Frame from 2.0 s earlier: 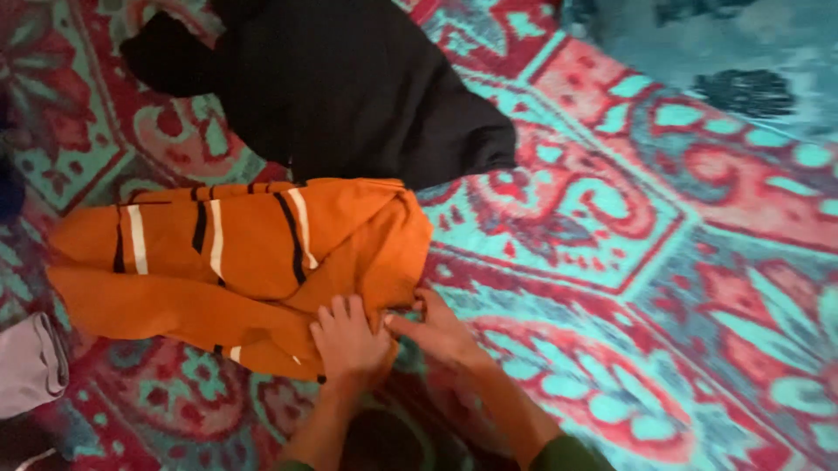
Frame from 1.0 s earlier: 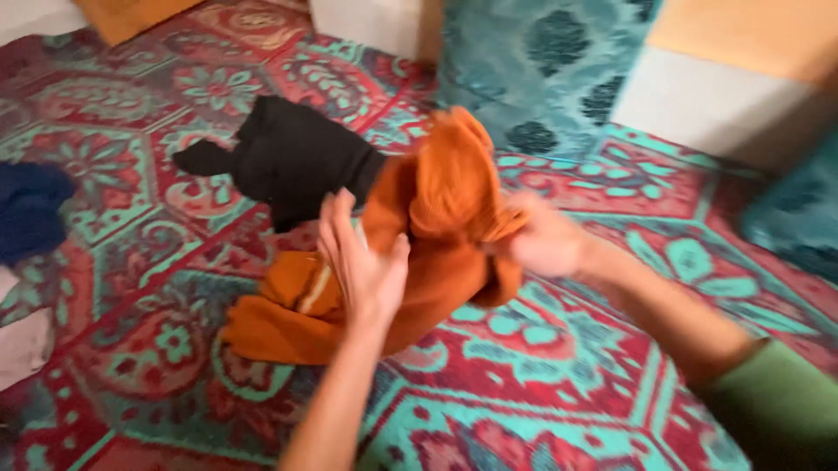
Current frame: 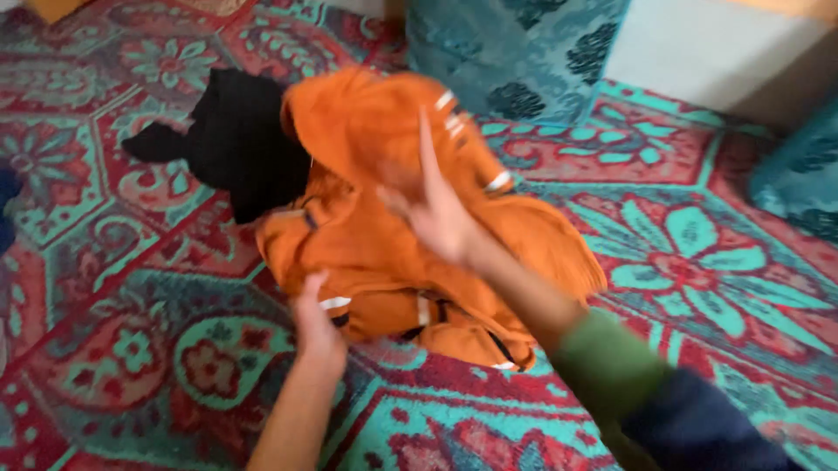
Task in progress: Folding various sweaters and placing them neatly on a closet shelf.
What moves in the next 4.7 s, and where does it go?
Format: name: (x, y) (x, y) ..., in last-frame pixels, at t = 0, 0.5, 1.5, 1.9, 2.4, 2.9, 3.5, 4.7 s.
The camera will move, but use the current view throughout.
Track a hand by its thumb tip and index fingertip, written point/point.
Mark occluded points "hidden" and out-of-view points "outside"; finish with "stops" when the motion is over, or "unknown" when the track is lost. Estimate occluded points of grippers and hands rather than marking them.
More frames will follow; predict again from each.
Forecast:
orange striped sweater: (412, 242) (370, 284) (412, 325) (420, 329) (428, 315) (416, 329) (420, 347) (432, 353)
left hand: (323, 275)/(323, 280) (253, 347)/(248, 359) (409, 343)/(411, 332) (409, 336)/(405, 310) (412, 335)/(407, 310) (411, 339)/(406, 312) (389, 443)/(394, 441) (359, 325)/(370, 297)
right hand: (387, 192)/(424, 121) (471, 340)/(468, 328) (558, 302)/(556, 283) (546, 291)/(566, 287) (622, 185)/(631, 182) (571, 340)/(615, 338) (602, 423)/(610, 428) (544, 326)/(581, 304)

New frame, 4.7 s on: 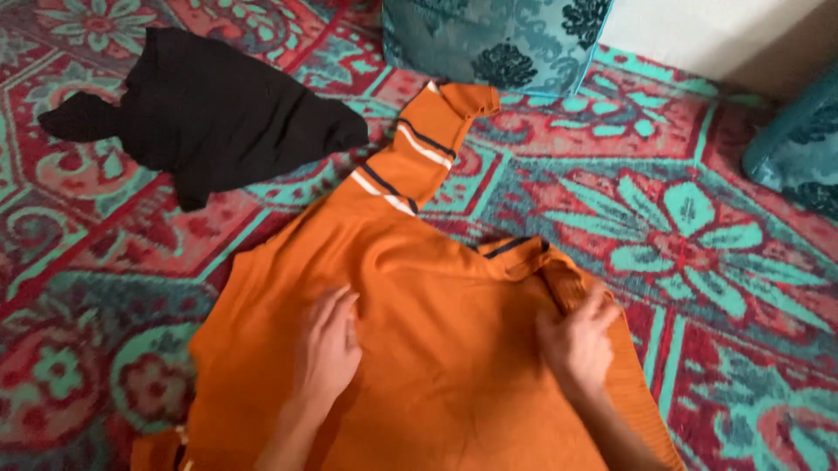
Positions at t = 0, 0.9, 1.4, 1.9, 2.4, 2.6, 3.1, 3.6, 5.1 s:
orange striped sweater: (419, 353) (439, 303) (443, 317) (438, 339) (439, 328) (442, 316) (438, 291) (423, 270) (390, 211)
left hand: (335, 326)/(346, 295) (410, 205)/(408, 194) (458, 320)/(450, 285) (430, 349)/(425, 312) (405, 313)/(404, 282) (352, 283)/(358, 262) (292, 229)/(292, 226) (340, 220)/(332, 195) (349, 190)/(327, 166)
right hand: (539, 316)/(578, 291) (623, 228)/(637, 224) (611, 365)/(654, 377) (661, 418)/(684, 431) (511, 293)/(510, 262) (563, 271)/(573, 243) (421, 239)/(433, 213) (425, 237)/(438, 203) (379, 132)/(359, 118)

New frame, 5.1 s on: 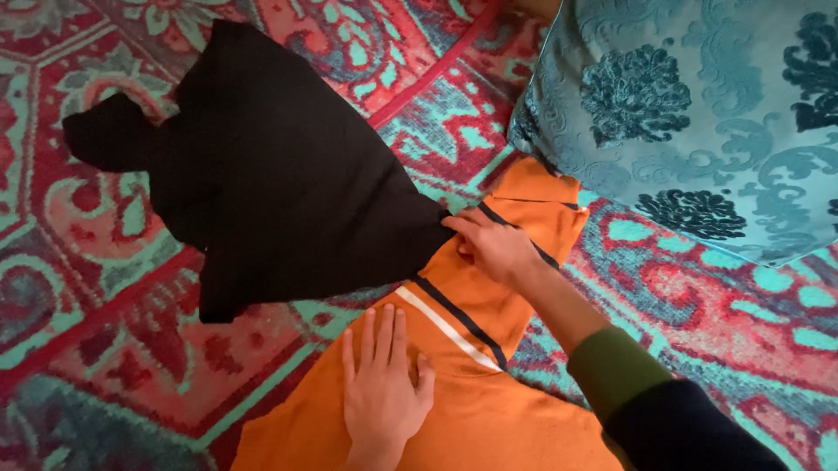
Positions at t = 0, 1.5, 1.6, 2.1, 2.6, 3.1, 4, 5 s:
orange striped sweater: (471, 419) outside outside outside outside outside outside outside
black garment: (281, 183) (251, 168) stops
left hand: (419, 355)/(398, 311) (376, 418)/(368, 366) (375, 419)/(367, 368) outside outside outside outside outside
right hand: (472, 245)/(452, 217) (449, 290)/(463, 249) (472, 300)/(485, 263) outside outside outside outside outside

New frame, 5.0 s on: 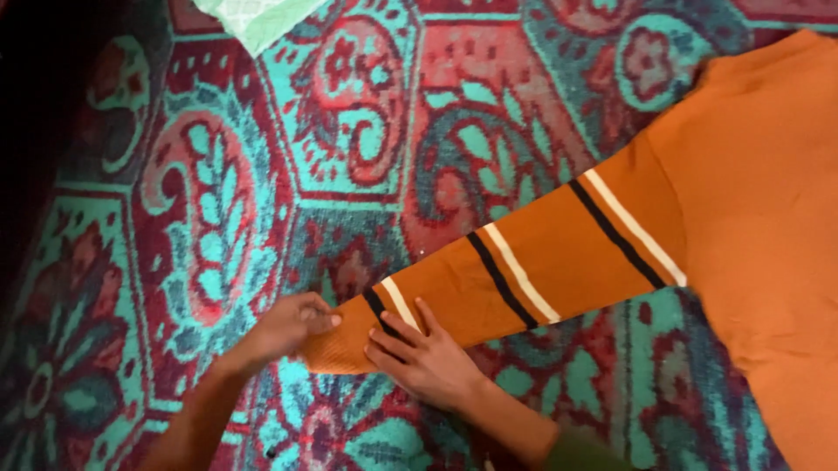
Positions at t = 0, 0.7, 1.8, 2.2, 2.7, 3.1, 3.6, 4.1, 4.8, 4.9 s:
orange striped sweater: (759, 249) (724, 243) (718, 243) (715, 245) outside outside outside outside outside outside
left hand: (339, 314)/(332, 321) (340, 280)/(342, 285) (329, 291)/(343, 281) (365, 307)/(371, 273) (432, 273)/(453, 248) (642, 233)/(673, 199) (811, 271)/outside (797, 275)/outside (672, 297)/(689, 280) (665, 278)/(682, 272)
right hand: (390, 361)/(368, 346) (364, 360)/(364, 349) (369, 359)/(357, 353) (371, 429)/(360, 408) (477, 308)/(485, 275) outside (820, 327)/outside outside outside outside

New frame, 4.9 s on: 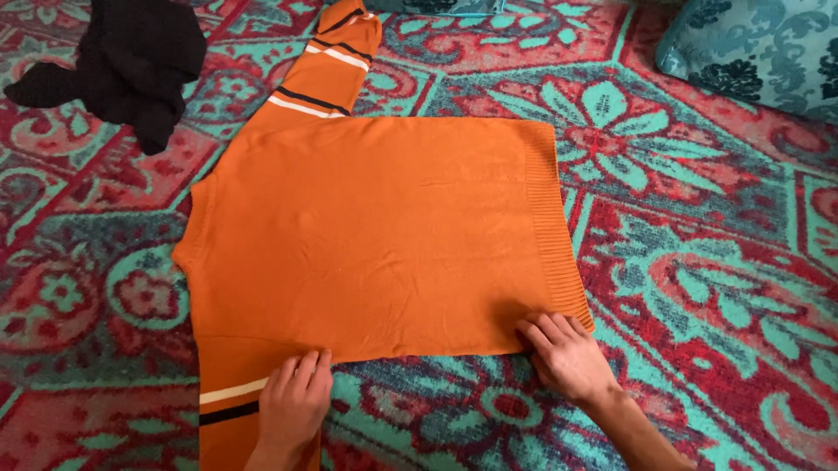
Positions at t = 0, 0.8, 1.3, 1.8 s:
orange striped sweater: (373, 242) (377, 202) (370, 190) (376, 183)
left hand: (326, 368)/(326, 353) (282, 309)/(293, 279) (320, 198)/(328, 183) (383, 224)/(372, 190)
right hand: (536, 348)/(520, 324) (559, 255)/(542, 250) (516, 176)/(508, 170) (495, 201)/(503, 172)

